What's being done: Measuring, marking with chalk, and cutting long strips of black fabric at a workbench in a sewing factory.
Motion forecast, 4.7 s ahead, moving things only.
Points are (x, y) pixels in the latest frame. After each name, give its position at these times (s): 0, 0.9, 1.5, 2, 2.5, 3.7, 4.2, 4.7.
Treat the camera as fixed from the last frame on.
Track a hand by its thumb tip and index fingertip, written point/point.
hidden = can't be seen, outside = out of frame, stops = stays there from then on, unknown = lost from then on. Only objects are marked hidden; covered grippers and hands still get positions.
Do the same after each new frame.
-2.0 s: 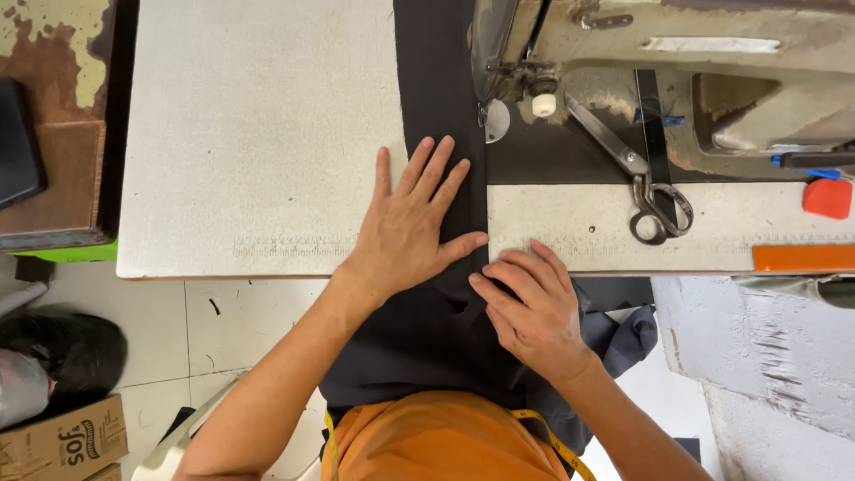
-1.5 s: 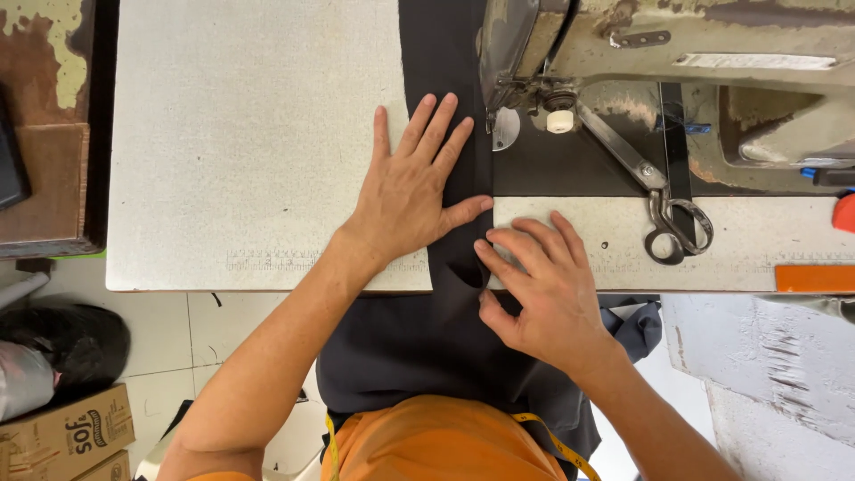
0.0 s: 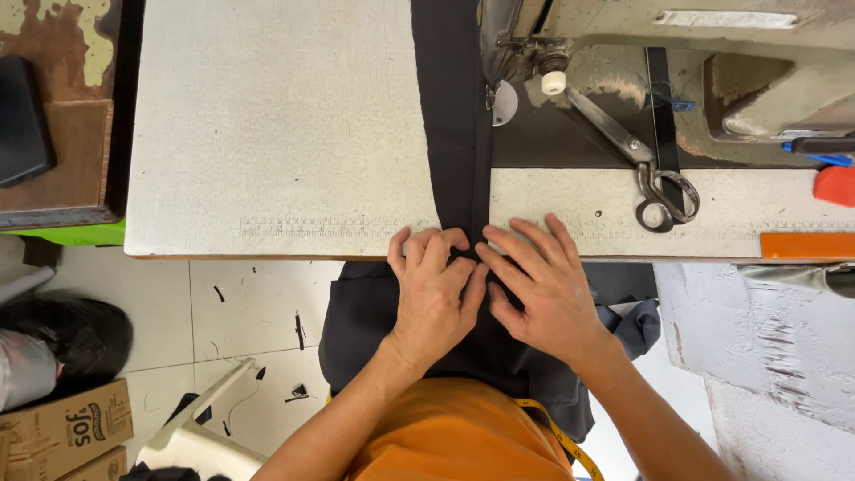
narrow black fabric strip: (454, 94) (455, 67) (453, 45) (452, 23) outside outside outside outside
left hand: (485, 266)/(473, 276) (489, 227)/(487, 155) (489, 218)/(485, 149) (490, 181)/(483, 110) (485, 142)/(482, 69) (475, 56)/outside (472, 35)/outside (389, 67)/(358, 9)
right hand: (489, 281)/(474, 243) (490, 274)/(480, 232) (479, 271)/(481, 226) (470, 241)/(484, 193) (469, 205)/(487, 155) unknown

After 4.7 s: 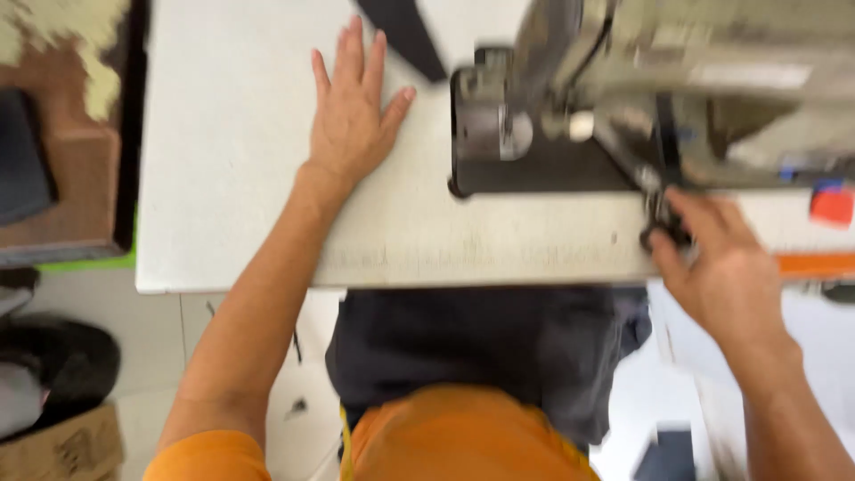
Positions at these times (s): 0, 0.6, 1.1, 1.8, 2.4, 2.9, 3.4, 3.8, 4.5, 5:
wide black fabric strip: hidden hidden (515, 321) (483, 253) (431, 228) (392, 232) (434, 372) (472, 265) (467, 282) (426, 251)
left hand: (413, 93)/(382, 37) (489, 334)/(483, 303) (499, 326)/(499, 320) (266, 334)/(267, 327) (373, 127)/(338, 76) (472, 428)/(464, 343) (396, 247)/(443, 210) (471, 218)/(475, 195) (473, 210)/(487, 186) (327, 91)/(339, 78)
right hand: (662, 233)/(673, 191) (624, 348)/(617, 334) (531, 324)/(546, 284) (705, 154)/(717, 169) (542, 347)/(539, 345) (473, 352)/(471, 366) (467, 417)/(471, 412) (486, 307)/(500, 324) (510, 299)/(502, 275) (451, 320)/(454, 315)

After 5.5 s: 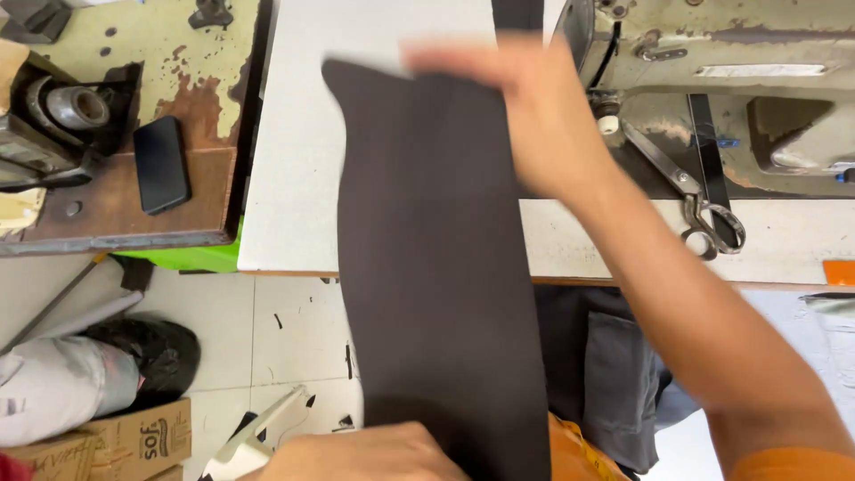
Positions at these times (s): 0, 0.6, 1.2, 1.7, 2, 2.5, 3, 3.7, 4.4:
wide black fabric strip: (441, 267) (472, 292) (504, 257) (514, 267) (521, 273) (518, 263) (509, 260) (501, 259) (496, 249)
right hand: (437, 107)/(415, 80) (546, 373)/(495, 369) (532, 311)/(546, 273) (539, 298)/(536, 299) (549, 297)/(546, 308) (553, 294)/(559, 265) (549, 288)/(538, 246) (536, 289)/(530, 248) (533, 232)/(548, 240)

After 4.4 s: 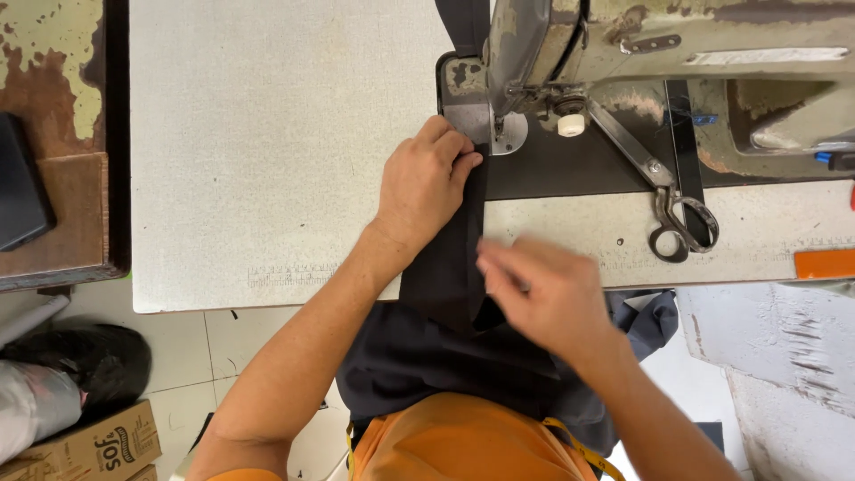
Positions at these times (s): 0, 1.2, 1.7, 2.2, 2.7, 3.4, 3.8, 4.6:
wide black fabric strip: (441, 274) (270, 219) (447, 306) (460, 271) (455, 298) (442, 277) (442, 277) (455, 289)
left hand: (475, 153)/(463, 155) outside (435, 238)/(404, 181) (426, 246)/(444, 203) (467, 198)/(481, 185) (491, 163)/(487, 169) (488, 161)/(490, 149) (501, 218)/(493, 168)
right hand: (481, 260)/(499, 268) (423, 86)/(320, 57) (464, 403)/(425, 431) (488, 336)/(522, 283) (495, 331)/(510, 285) (494, 320)/(492, 279) (489, 322)/(485, 279) (483, 245)/(500, 175)

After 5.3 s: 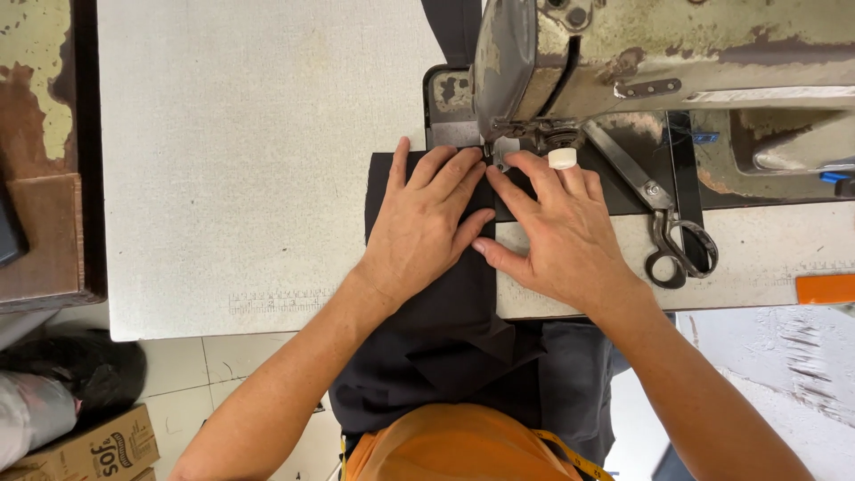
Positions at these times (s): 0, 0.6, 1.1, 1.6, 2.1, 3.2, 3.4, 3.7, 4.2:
wide black fabric strip: (448, 307) (428, 308) (432, 316) (451, 345) (446, 312) (435, 275) (447, 292) (440, 280) (437, 274)
left hand: (492, 212)/(481, 163) (497, 369)/(483, 361) (490, 354)/(485, 349) (504, 290)/(497, 238) (502, 269)/(489, 198) (499, 174)/(475, 88) (482, 222)/(459, 159) (474, 338)/(461, 289) (480, 321)/(466, 276)
right hand: (479, 241)/(494, 170) (486, 398)/(494, 356) (522, 346)/(509, 330) (498, 345)/(487, 333) (485, 332)/(483, 297) (484, 252)/(488, 211) (496, 329)/(529, 267) (492, 375)/(498, 327) (495, 379)/(489, 328)

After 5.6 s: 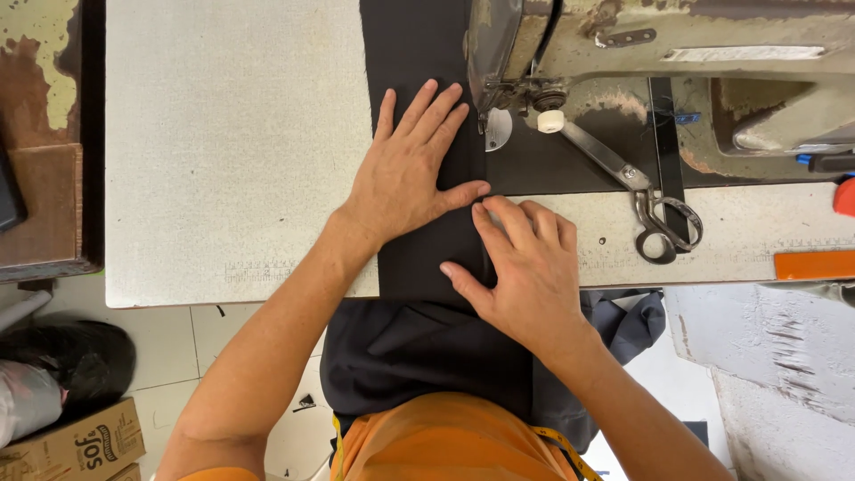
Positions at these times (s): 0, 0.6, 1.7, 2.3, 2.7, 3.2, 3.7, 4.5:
wide black fabric strip: (430, 220) (430, 203) (429, 189) (430, 164) (429, 146) (427, 143) (434, 166) (434, 176)
left hand: (490, 187)/(464, 105) (478, 197)/(453, 132) (496, 266)/(481, 196) (492, 218)/(466, 132) (489, 179)/(465, 93) (484, 230)/(464, 168) (446, 261)/(459, 224) (471, 274)/(469, 231)
right hand: (445, 265)/(478, 211) (475, 297)/(503, 240) (479, 338)/(479, 299) (459, 300)/(481, 254) (455, 260)/(479, 215) (485, 296)/(492, 253) (465, 250)/(498, 219) (489, 321)/(486, 275)

